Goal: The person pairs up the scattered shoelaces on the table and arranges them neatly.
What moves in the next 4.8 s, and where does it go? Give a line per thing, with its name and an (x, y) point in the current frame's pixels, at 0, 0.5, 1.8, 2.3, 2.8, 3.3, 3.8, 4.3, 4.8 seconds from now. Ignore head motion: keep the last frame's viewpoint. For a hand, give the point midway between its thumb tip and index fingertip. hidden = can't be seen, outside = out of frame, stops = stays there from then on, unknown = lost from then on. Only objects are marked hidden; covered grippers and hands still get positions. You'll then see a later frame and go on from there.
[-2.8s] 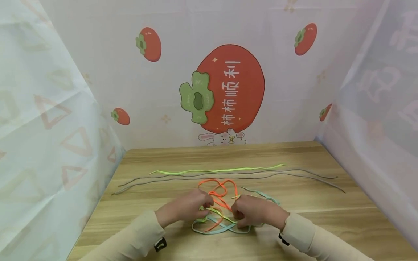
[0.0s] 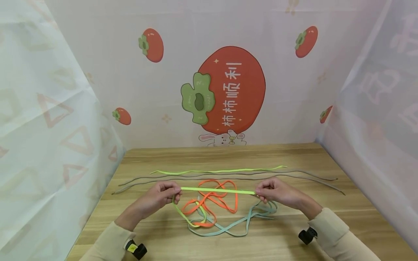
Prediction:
neon green shoelace: (218, 190) (222, 194) (217, 193) (219, 192) (220, 188) (218, 186) (219, 177) (220, 168) (221, 164)
left hand: (176, 194) (173, 203) (160, 206) (149, 207) (137, 204) (131, 195) (140, 183) (145, 173) (149, 167)
right hand: (254, 196) (269, 195) (284, 184) (294, 182) (298, 179) (298, 177) (292, 173) (290, 165) (288, 162)

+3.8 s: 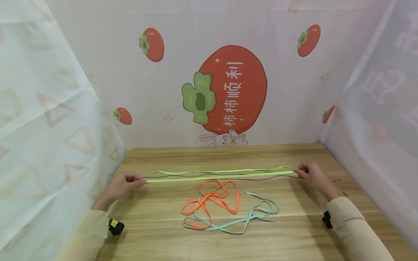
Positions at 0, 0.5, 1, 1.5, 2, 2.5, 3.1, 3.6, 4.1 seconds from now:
neon green shoelace: (220, 177) (221, 169) stops
left hand: (140, 183) (145, 173) (150, 167) (154, 168) (153, 168) (154, 165) (176, 173) (196, 187) (208, 196)
right hand: (294, 173) (292, 165) (290, 162) (286, 162) (285, 162) (283, 158) (261, 164) (237, 176) (222, 186)

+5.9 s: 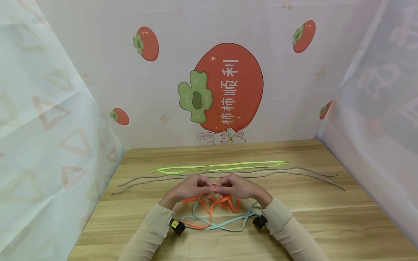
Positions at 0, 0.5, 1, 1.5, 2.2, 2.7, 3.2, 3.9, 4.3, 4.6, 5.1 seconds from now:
orange shoelace: (215, 190) (216, 191) (216, 187) (214, 183) (214, 182) (215, 181) (216, 179) (217, 178) (217, 178) (218, 178) (218, 166)
left hand: (211, 192) (208, 195) (200, 192) (189, 188) (168, 187) (157, 187) (149, 186) (140, 186) (140, 186) (140, 184) (140, 171)
right hand: (213, 194) (219, 194) (227, 189) (232, 185) (241, 184) (245, 180) (258, 177) (280, 173) (288, 172) (292, 171) (290, 161)

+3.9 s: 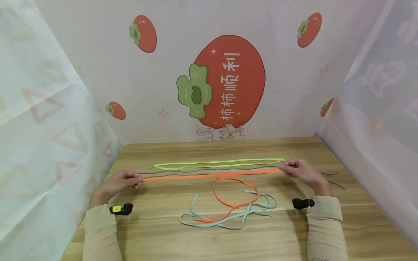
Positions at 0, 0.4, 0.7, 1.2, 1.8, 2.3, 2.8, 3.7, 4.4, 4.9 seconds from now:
orange shoelace: (216, 175) (216, 175) (217, 175) (218, 163) (218, 159) stops
left hand: (137, 182) (137, 182) (137, 180) (137, 167) (143, 158) (146, 158) (146, 158) (142, 161) (155, 164) (190, 189)
right hand: (280, 171) (288, 170) (292, 169) (290, 159) (285, 151) (279, 150) (280, 149) (284, 154) (261, 159) (236, 193)

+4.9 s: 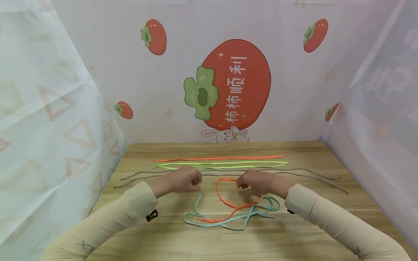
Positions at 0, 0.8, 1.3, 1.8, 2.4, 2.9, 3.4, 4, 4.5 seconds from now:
orange shoelace: (257, 199) (257, 199) (228, 217) (228, 216) (230, 216) (226, 206) (219, 200) (217, 195) (220, 192)
left hand: (194, 188) (218, 216) (222, 221) (218, 218) (203, 218) (188, 213) (174, 209) (162, 205) (157, 204)
right hand: (240, 194) (231, 212) (225, 216) (225, 215) (233, 212) (243, 204) (254, 201) (261, 197) (266, 197)

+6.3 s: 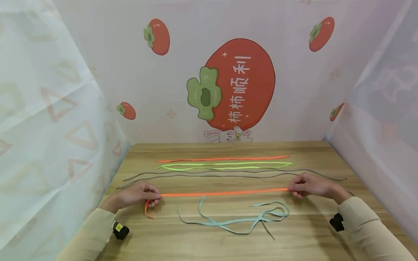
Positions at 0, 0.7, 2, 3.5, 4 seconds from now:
orange shoelace: (217, 194) (223, 184) (223, 158) stops
left hand: (155, 200) (147, 191) (146, 162) (155, 157) (154, 159)
right hand: (288, 192) (293, 181) (293, 154) (285, 152) (284, 151)

